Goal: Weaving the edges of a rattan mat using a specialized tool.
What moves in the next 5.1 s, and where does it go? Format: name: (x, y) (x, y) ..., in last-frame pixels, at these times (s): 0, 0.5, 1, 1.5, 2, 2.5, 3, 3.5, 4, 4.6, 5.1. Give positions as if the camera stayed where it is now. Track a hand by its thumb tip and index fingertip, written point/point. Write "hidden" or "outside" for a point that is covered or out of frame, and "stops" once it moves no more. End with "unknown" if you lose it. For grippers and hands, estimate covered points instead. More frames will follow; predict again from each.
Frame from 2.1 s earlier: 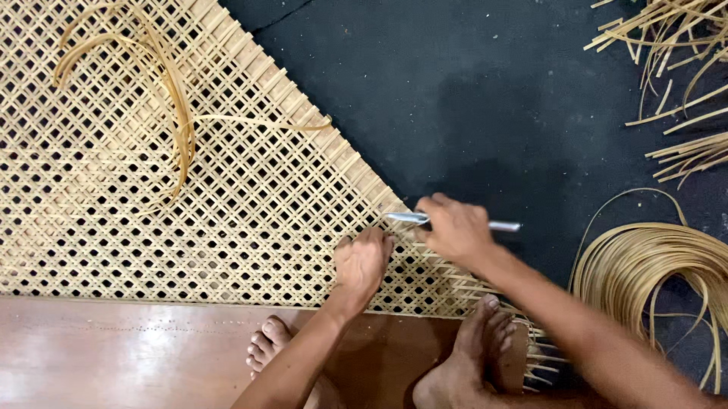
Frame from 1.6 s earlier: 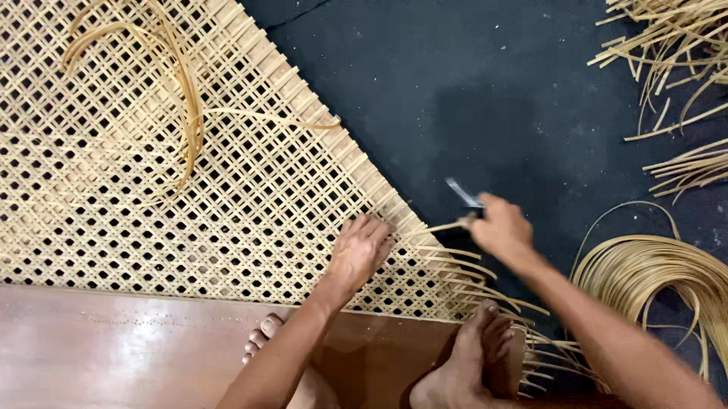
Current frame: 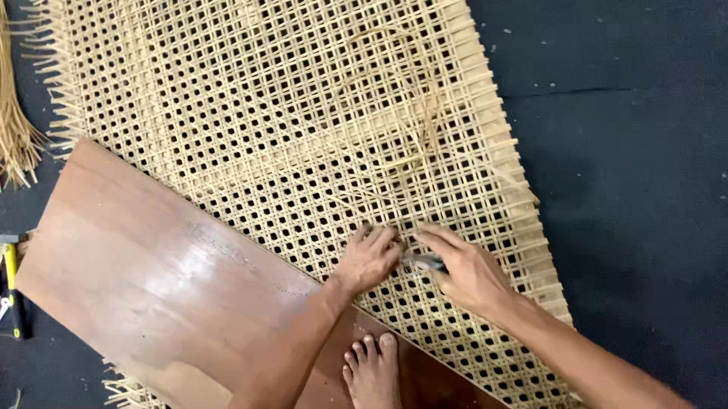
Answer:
metal weaving tool with black grip: (438, 265) (423, 224) (642, 274) (693, 333) outside outside outside outside outside outside hidden
long rattan strand: (400, 248) (361, 212) (505, 247) (513, 272) (526, 280) (546, 266) (537, 269) (546, 224) (534, 232) (541, 252) (544, 198)
left hand: (397, 252)/(400, 246) (378, 340)/(366, 337) (379, 362)/(371, 342) (400, 352)/(396, 324) (347, 237)/(379, 220) (352, 238)/(377, 216) (372, 249)/(374, 225) (371, 225)/(371, 207) (405, 300)/(417, 290) (381, 228)/(385, 210) (372, 213)/(385, 201)
right hand: (432, 272)/(414, 238) (415, 220)/(381, 208) (602, 276)/(581, 260) (495, 347)/(490, 339) (407, 333)/(386, 333) (415, 335)/(391, 331) (404, 337)/(393, 336) (415, 335)/(387, 323) (662, 316)/(628, 309) outside (414, 329)/(393, 323)

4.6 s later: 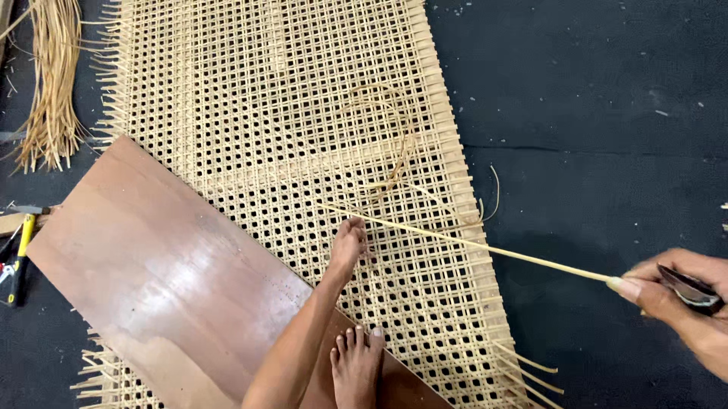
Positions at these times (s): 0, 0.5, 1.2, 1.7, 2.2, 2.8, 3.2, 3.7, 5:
metal weaving tool with black grip: (690, 290) hidden hidden hidden (702, 277) outside outside (422, 227) (437, 222)
long rattan strand: (471, 244) (496, 226) (498, 215) (491, 232) (472, 234) (385, 309) (306, 332) (295, 313) (293, 312)
left hand: (359, 233)/(365, 220) (353, 219)/(365, 212) (350, 223)/(357, 209) (366, 242)/(365, 225) (385, 265)/(391, 260) (451, 403)/(448, 391) (337, 398)/(337, 396) (330, 355)/(322, 354) (379, 347)/(373, 331)
right hand: (622, 286)/(622, 291) (379, 330)/(361, 325) (378, 337)/(359, 332) (375, 334)/(356, 327) (340, 351)/(343, 331) outside outside (403, 218)/(397, 208) (416, 218)/(410, 215)

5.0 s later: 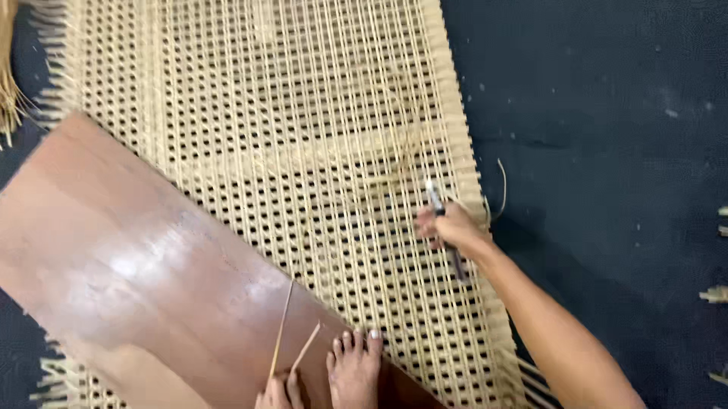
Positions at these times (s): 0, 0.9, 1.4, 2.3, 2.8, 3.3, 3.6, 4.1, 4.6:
metal weaving tool with black grip: (445, 228) (439, 207) (441, 196) (498, 247) (494, 275) (389, 221) (372, 205) (389, 219) (365, 220)
long rattan strand: (283, 318) (290, 325) (289, 294) (283, 307) (245, 325) (306, 205) (302, 206) (311, 192) (310, 203)
left hand: (376, 354)/(370, 337) (370, 374)/(371, 340) (371, 339)/(352, 340) (374, 361)/(368, 338) (371, 359)/(363, 342) (303, 219)/(301, 225) (309, 221)/(306, 229) (309, 216)/(313, 203) (319, 223)/(316, 210)
right hand: (423, 223)/(415, 219) (423, 205)/(415, 192) (425, 193)/(414, 180) (470, 231)/(472, 232) (455, 284)/(465, 286) (361, 219)/(362, 217) (348, 209)/(350, 221) (359, 220)/(366, 215) (351, 229)/(353, 233)

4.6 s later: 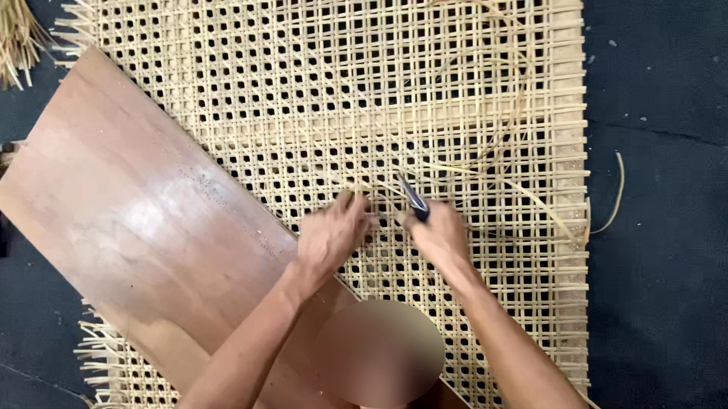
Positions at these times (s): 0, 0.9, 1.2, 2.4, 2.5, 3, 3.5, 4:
metal weaving tool with black grip: (423, 214) (449, 221) (428, 223) (472, 237) (461, 233) (461, 242) (469, 243) (468, 250)
long rattan strand: (358, 189) (347, 190) (352, 178) (370, 199) stops
left hand: (368, 214)/(366, 198) (361, 214)/(357, 220) (373, 210)/(371, 202) (372, 242)/(371, 246) (370, 238)/(374, 239) (387, 233)/(385, 234) (373, 230)/(373, 234) (390, 228)/(389, 231)
right hand: (404, 223)/(405, 227) (417, 219)/(415, 213) (406, 222)/(410, 214) (438, 249)/(435, 230) (429, 244)/(429, 226) (426, 240)/(437, 233) (425, 232)/(427, 245) (432, 248)/(444, 235)

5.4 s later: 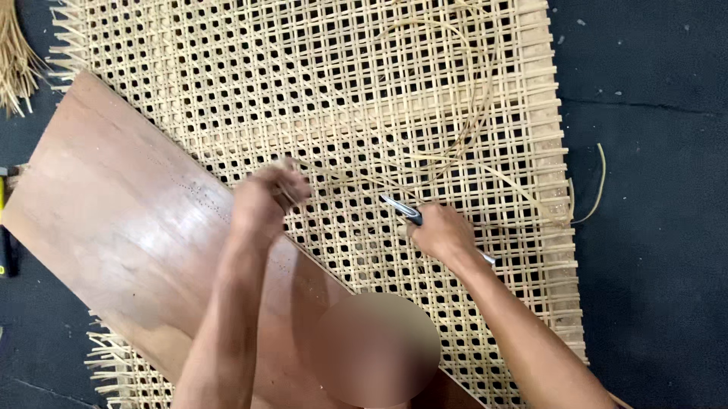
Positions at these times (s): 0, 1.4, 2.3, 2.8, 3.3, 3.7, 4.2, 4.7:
metal weaving tool with black grip: (436, 228) outside (464, 225) (454, 243) (467, 256) (469, 251) (508, 263) (506, 256)
long rattan strand: (290, 191) (422, 264) (347, 212) (377, 202) (384, 222) (390, 217) (382, 226) (385, 225)
left hand: (283, 174)/(295, 166) (480, 348)/(494, 359) (377, 244)/(377, 250) (384, 234)/(388, 230) (407, 249)/(404, 251) (416, 245)/(418, 238) (394, 250)/(393, 262) (401, 247)/(400, 251)
right hand: (413, 234)/(420, 243) outside (434, 239)/(430, 230) (426, 244)/(436, 236) (453, 267)/(452, 264) (447, 261)/(454, 259) (471, 264)/(468, 256) (462, 256)/(466, 249)

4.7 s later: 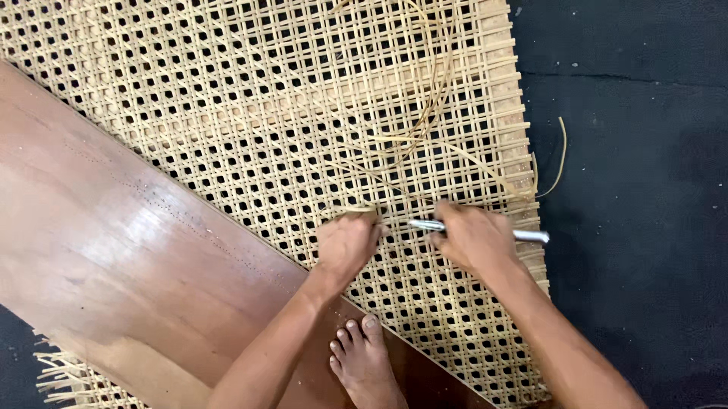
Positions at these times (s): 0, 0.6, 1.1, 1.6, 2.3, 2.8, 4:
metal weaving tool with black grip: (478, 231) (437, 229) (476, 264) (479, 237) (486, 253) (457, 247) (471, 247)
long rattan strand: (356, 209) (345, 205) (408, 240) (374, 208) (372, 198) (376, 204) (375, 187)
left hand: (374, 230)/(374, 234) (334, 234)/(347, 215) (427, 262)/(428, 261) (401, 247)/(395, 231) (398, 248)/(388, 223) (404, 245)/(407, 221) (378, 201)/(364, 207)
right hand: (435, 235)/(439, 227) (416, 230)/(422, 225) (457, 278)/(465, 265) (444, 246)/(446, 249) (452, 258)/(446, 252) (428, 245)/(432, 234) (441, 250)/(447, 262)

